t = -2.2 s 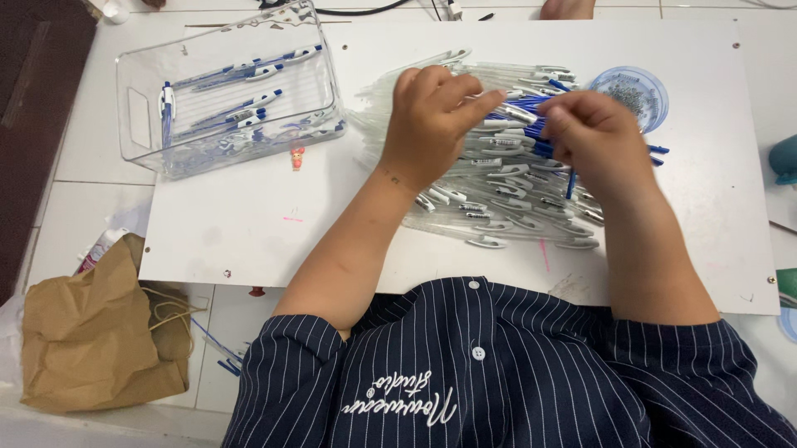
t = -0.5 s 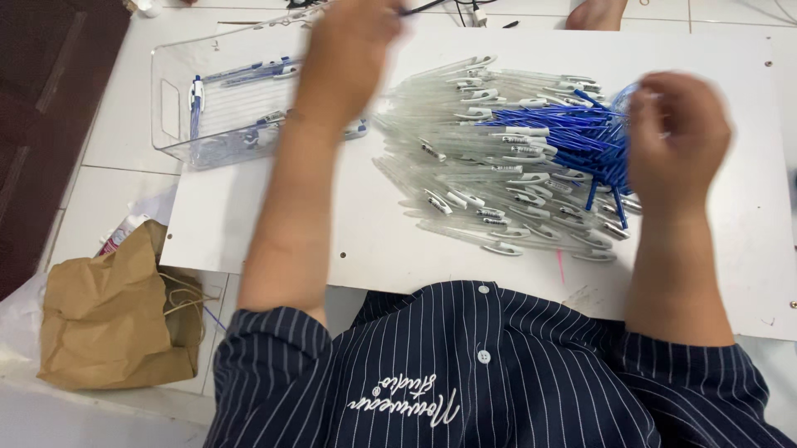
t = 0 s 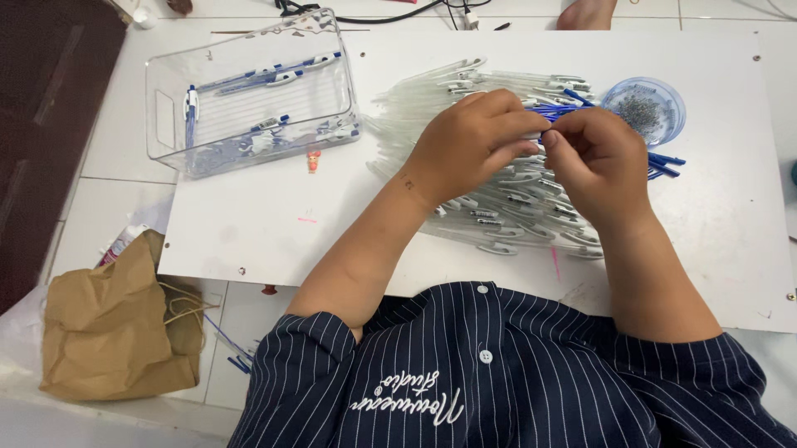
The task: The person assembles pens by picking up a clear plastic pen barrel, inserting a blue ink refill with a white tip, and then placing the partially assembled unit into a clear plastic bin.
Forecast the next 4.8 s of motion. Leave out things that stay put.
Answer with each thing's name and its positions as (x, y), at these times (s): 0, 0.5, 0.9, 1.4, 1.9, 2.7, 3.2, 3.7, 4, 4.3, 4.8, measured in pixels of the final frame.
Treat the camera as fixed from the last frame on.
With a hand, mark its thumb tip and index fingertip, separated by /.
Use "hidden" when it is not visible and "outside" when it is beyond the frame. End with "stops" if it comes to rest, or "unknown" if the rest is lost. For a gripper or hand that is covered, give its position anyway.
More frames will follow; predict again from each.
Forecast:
clear pen with white clip: (504, 134) (522, 125) (507, 115) (468, 86) (482, 103) (485, 104) (514, 118) (497, 106) (447, 120) hidden hidden
clear pen with white clip: (244, 76) (244, 76) (244, 76) (244, 76) (244, 76) (244, 76) (244, 76) (244, 76) (244, 76) (244, 76) (247, 57)
blue plastic pen plunger: hidden hidden (586, 115) (625, 115) hidden hidden hidden hidden hidden hidden hidden
blue ink refill: hidden hidden hidden (551, 71) (559, 95) hidden hidden hidden hidden hidden hidden
left hand: (531, 145)/(546, 128) (510, 132)/(510, 134) (490, 122)/(499, 116) (457, 90)/(462, 88) (471, 106)/(478, 98) (474, 106)/(480, 102) (496, 108)/(516, 116) (488, 111)/(499, 100) (452, 116)/(461, 116) (439, 99)/(447, 91) (240, 99)/(264, 74)
right hand: (550, 134)/(549, 141) (588, 126)/(576, 138) (621, 111)/(611, 143) (657, 126)/(651, 124) (602, 138)/(603, 114) (586, 117)/(582, 112) (552, 117)/(539, 137) (571, 121)/(557, 121) (667, 92)/(661, 93) (649, 102)/(649, 104) (643, 103)/(642, 107)

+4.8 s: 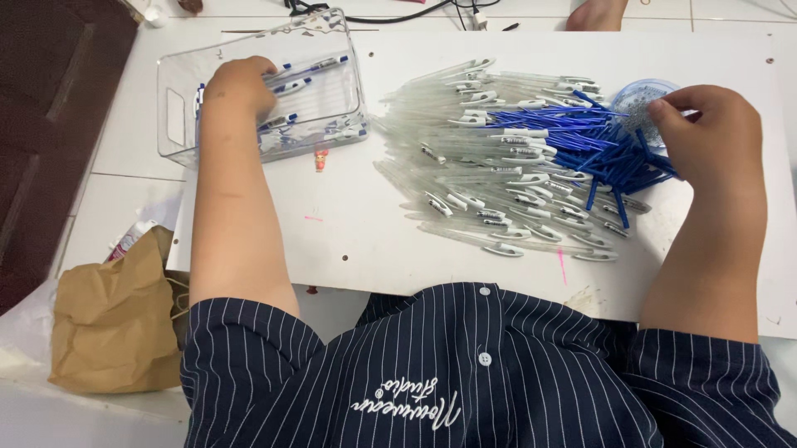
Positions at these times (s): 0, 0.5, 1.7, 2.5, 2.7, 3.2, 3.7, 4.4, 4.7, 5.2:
clear pen with white clip: (256, 56) (262, 39) (503, 121) (489, 122) (494, 125) (502, 108) (547, 101) (481, 153) (467, 161) hidden
left hand: (251, 96)/(275, 71) (250, 66)/(279, 60) (491, 125)/(504, 122) (483, 124)/(493, 119) (483, 127)/(497, 125) (488, 116)/(505, 107) (518, 80)/(539, 110) (465, 156)/(484, 150) (469, 166)/(476, 160) (307, 66)/(298, 52)
right hand: (657, 104)/(656, 109) (644, 108)/(645, 109) (603, 116)/(592, 132) (611, 131)/(612, 105) (599, 127)/(593, 128) (610, 109)/(598, 102) (602, 99)/(580, 136) (678, 86)/(676, 104) (655, 100)/(660, 102) (681, 87)/(676, 99)

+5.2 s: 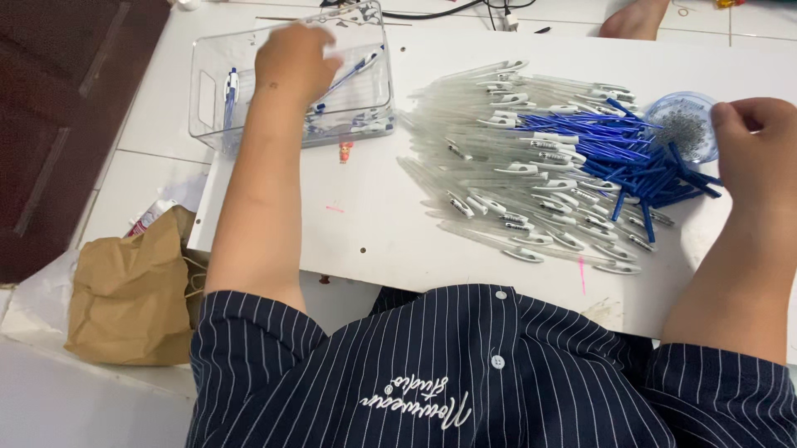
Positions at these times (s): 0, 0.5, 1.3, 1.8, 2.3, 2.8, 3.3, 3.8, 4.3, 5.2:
clear pen with white clip: (345, 78) (332, 25) (533, 137) (521, 122) (515, 124) (510, 118) (507, 120) (508, 121) (524, 118) (546, 129)
blue plastic pen plunger: hidden hidden (588, 146) (628, 120) hidden hidden hidden hidden hidden hidden
left hand: (340, 58)/(331, 44) (322, 24)/(329, 28) (500, 131)/(506, 132) (496, 125)/(501, 119) (491, 124)/(497, 120) (486, 120)/(491, 115) (483, 117)/(489, 113) (486, 120)/(494, 115) (520, 130)/(517, 122) (537, 141)/(523, 151)
right hand: (720, 106)/(713, 117) (744, 104)/(737, 110) (593, 146)/(595, 151) (671, 105)/(666, 121) (647, 133)/(646, 137) (649, 123)/(643, 121) (623, 128)/(616, 124) (609, 134)/(604, 134) (604, 126)/(598, 121) (550, 143)/(559, 143)

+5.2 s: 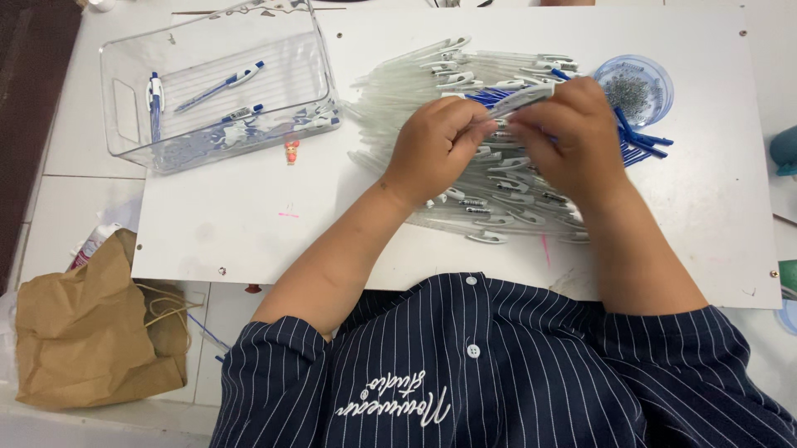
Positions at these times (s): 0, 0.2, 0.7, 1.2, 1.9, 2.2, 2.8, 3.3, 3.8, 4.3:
clear pen with white clip: (501, 109) (461, 127) hidden hidden hidden hidden hidden hidden hidden hidden
clear pen with white clip: (220, 87) (220, 87) (220, 87) (224, 92) (503, 101) (489, 110) (451, 80) (456, 83) (464, 92) (493, 105)
blue plastic pen plunger: hidden hidden hidden hidden (562, 98) (568, 100) (578, 102) (622, 114) hidden hidden
left hand: (493, 123)/(481, 135) (474, 146)/(469, 130) (462, 131)/(454, 112) (206, 97)/(227, 98) (471, 110)/(491, 101) (457, 118)/(483, 111) (429, 88)/(447, 79) (433, 91)/(450, 83) (448, 100)/(462, 91) (475, 94)/(496, 102)
right hand: (507, 122)/(516, 122) (594, 78)/(594, 81) (642, 85)/(651, 74) (652, 81)/(658, 72) (566, 103)/(563, 96) (545, 112)/(550, 120) (612, 103)/(607, 118) (669, 113)/(643, 113) (633, 102)/(620, 90) (536, 106)/(517, 111)

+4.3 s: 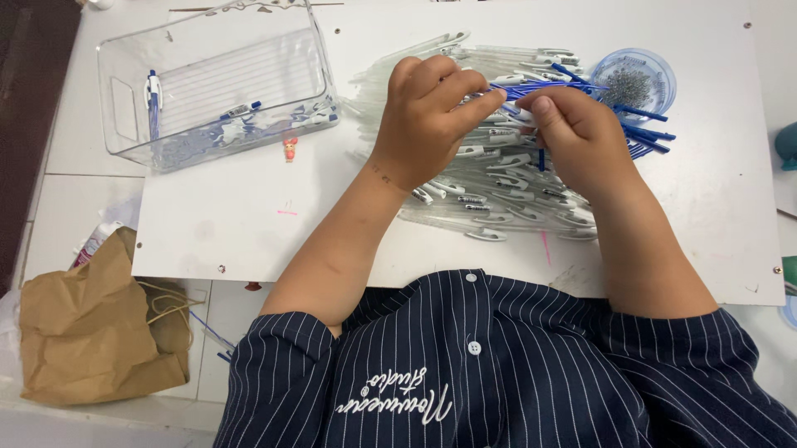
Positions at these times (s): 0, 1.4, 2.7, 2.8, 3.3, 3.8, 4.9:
clear pen with white clip: (496, 100) (484, 85) (464, 97) (463, 96) (474, 109) (473, 106) hidden
blue plastic pen plunger: hidden hidden (637, 110) (642, 107) (600, 96) hidden hidden
left hand: (476, 88)/(498, 96) (446, 81)/(481, 74) (442, 100)/(462, 94) (442, 99)/(461, 94) (462, 111)/(472, 107) (466, 112)/(469, 98) (251, 10)/(256, 16)
right hand: (538, 100)/(519, 106) (589, 79)/(565, 82) (662, 112)/(662, 108) (671, 107)/(668, 105) (620, 96)/(617, 99) (660, 77)/(655, 96) (661, 56)/(659, 56)

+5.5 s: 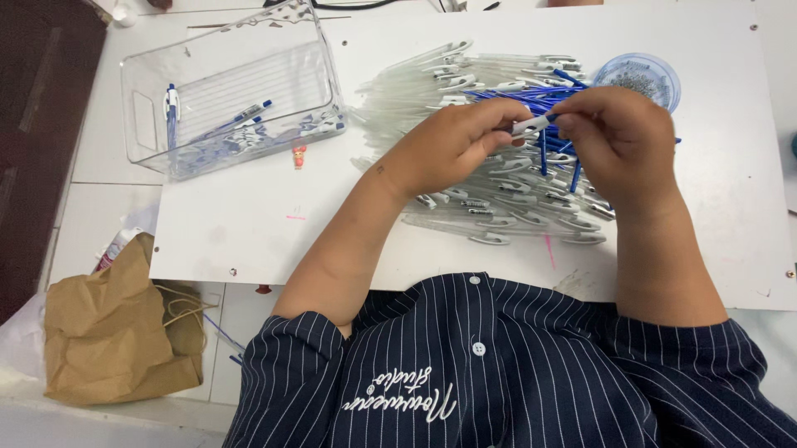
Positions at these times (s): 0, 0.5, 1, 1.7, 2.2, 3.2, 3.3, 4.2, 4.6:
clear pen with white clip: (511, 132) (506, 119) (466, 90) (450, 85) (452, 83) (463, 99) (463, 99) (468, 102) (501, 126)
blue plastic pen plunger: (552, 117) (557, 110) (641, 64) (618, 81) (630, 110) hidden hidden hidden hidden
left hand: (507, 135)/(533, 127) (481, 133)/(506, 115) (446, 103)/(469, 87) (441, 94)/(454, 86) (440, 96)/(454, 87) (454, 107)/(472, 93) (452, 108)/(471, 94) (469, 104)/(474, 107) (512, 133)/(499, 139)
right hand: (564, 117)/(559, 113) (565, 109)/(559, 110) (694, 56)/(684, 65) (659, 71)/(650, 79) (665, 94)/(659, 105) (595, 104)/(590, 81) (594, 101)/(587, 104) (565, 99)/(563, 92) (534, 121)/(527, 116)

